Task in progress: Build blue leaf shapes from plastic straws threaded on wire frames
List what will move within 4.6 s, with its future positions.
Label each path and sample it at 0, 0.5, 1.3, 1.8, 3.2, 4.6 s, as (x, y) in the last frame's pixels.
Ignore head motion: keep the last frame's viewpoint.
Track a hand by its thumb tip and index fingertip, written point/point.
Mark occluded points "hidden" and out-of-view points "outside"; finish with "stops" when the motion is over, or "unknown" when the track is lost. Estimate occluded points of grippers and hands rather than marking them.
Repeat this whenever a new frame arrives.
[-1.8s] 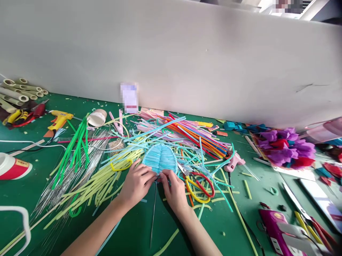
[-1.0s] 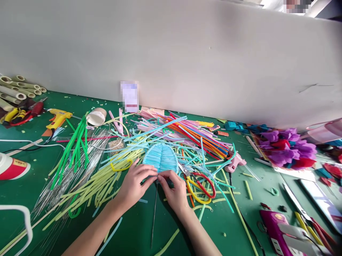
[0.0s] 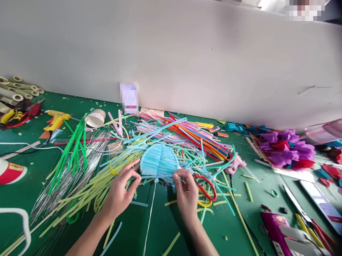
light blue leaf on wire stem: (159, 163) (152, 141) (149, 114) (145, 110) (149, 112) (150, 111)
left hand: (140, 179)/(139, 183) (144, 149)/(144, 140) (145, 123)/(140, 114) (142, 120)/(133, 107) (142, 122)/(135, 109) (148, 123)/(137, 108)
right hand: (177, 176)/(175, 178) (175, 157)/(173, 158) (173, 135)/(167, 135) (168, 141)/(162, 142) (171, 136)/(169, 132) (170, 133)/(177, 133)

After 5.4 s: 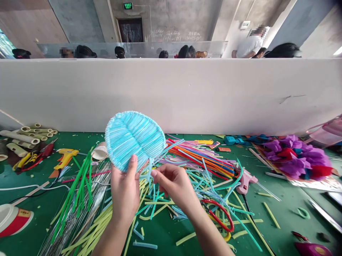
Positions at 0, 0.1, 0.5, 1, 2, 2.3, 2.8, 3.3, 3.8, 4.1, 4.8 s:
light blue leaf on wire stem: (135, 142) (137, 142) (142, 142) (144, 143) (141, 142) (151, 145) (156, 142) (157, 140) (163, 140) (168, 139) (174, 138)
left hand: (135, 153)/(125, 141) (136, 154)/(129, 142) (142, 157)/(135, 146) (143, 157)/(131, 143) (138, 155)/(124, 139) (143, 155)/(138, 142) (163, 169)/(161, 164) (159, 166)/(157, 163) (160, 168)/(158, 164) (158, 169)/(157, 169) (156, 168)/(154, 172)
right hand: (151, 169)/(155, 175) (148, 173)/(150, 177) (155, 167)/(155, 173) (154, 168)/(156, 172) (151, 170)/(161, 176) (159, 164)/(156, 169) (164, 163)/(162, 168) (165, 162)/(166, 177) (161, 164)/(162, 164) (164, 161)/(166, 163) (162, 163)/(164, 164)

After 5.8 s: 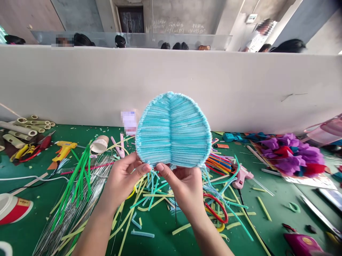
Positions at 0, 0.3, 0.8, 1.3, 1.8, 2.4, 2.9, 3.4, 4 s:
light blue leaf on wire stem: (173, 132) (178, 131) (176, 131) (172, 132) (174, 132) (156, 132) (161, 133) (165, 133) (150, 128)
left hand: (152, 163)/(154, 156) (154, 165)/(158, 161) (158, 165)/(158, 158) (157, 163)/(156, 157) (152, 161)/(150, 162) (152, 158)/(148, 159) (162, 164)/(153, 150) (164, 168)/(158, 155) (151, 157)/(146, 155)
right hand: (158, 164)/(159, 164) (160, 161)/(162, 164) (159, 162)/(161, 162) (157, 164)/(159, 166) (168, 157)/(164, 161) (159, 163)/(159, 165) (161, 161)/(162, 163) (166, 160)/(167, 161) (166, 161)/(168, 162)

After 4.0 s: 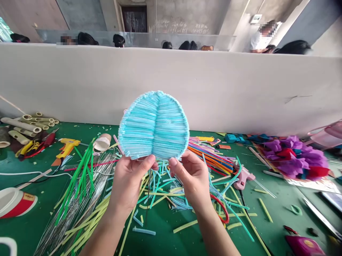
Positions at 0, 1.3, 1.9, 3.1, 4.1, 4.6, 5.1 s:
light blue leaf on wire stem: (154, 127) (135, 139) (139, 140) (145, 141) (159, 132) (174, 142) (178, 152)
left hand: (155, 155)/(150, 153) (157, 158)/(154, 166) (158, 160)/(153, 159) (163, 163)/(162, 163) (160, 158)/(157, 156) (163, 160)/(158, 157) (165, 166)/(161, 162)
right hand: (170, 159)/(171, 161) (184, 148)/(172, 156) (181, 153)/(171, 158) (174, 155)/(174, 162) (163, 163)/(162, 165) (186, 148)/(187, 139) (172, 156)/(203, 129)

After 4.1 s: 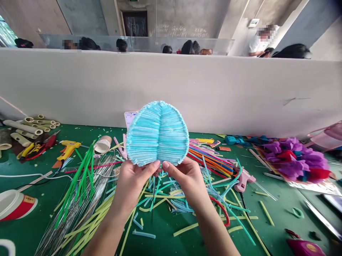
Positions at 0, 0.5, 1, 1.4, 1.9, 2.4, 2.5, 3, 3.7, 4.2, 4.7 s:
light blue leaf on wire stem: (158, 134) (174, 144) (178, 154) (176, 156) (174, 156) (172, 156) (171, 157) (172, 158) (170, 181) stops
left hand: (160, 160)/(156, 158) (162, 162)/(158, 159) (165, 168)/(161, 164) (166, 169)/(163, 167) (165, 165)/(163, 162) (163, 165)/(161, 159) (161, 162)/(158, 156) (153, 156)/(150, 154) (160, 167)/(157, 165) (151, 167)/(150, 170) (152, 164)/(153, 167)
right hand: (163, 165)/(162, 167) (185, 150)/(186, 141) (172, 158)/(201, 131) (174, 157)/(201, 132) (171, 158)/(198, 131) (169, 159)/(195, 133) (169, 158)/(193, 134) (174, 154)/(192, 138) (171, 163)/(177, 166) (170, 163)/(174, 166) (170, 164)/(172, 160)

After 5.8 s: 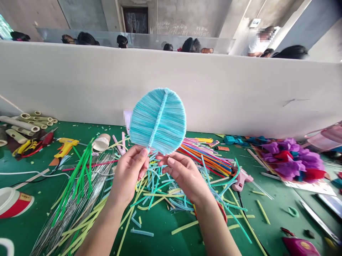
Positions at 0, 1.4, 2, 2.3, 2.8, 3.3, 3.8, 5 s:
light blue leaf on wire stem: (159, 122) (154, 128) (148, 125) (144, 125) (147, 127) (138, 128) stops
left hand: (148, 149)/(147, 158) (161, 158)/(155, 163) (160, 157)/(158, 158) (161, 157)/(159, 158) (163, 158)/(158, 159) (159, 155)/(154, 154) (160, 156)/(158, 156) (159, 153)/(156, 157)
right hand: (170, 156)/(165, 157) (167, 162)/(168, 161) (166, 160)/(168, 162) (166, 158)/(166, 157) (165, 159)/(166, 161) (164, 157)/(162, 158) (167, 159)/(163, 157) (161, 158)/(160, 152)

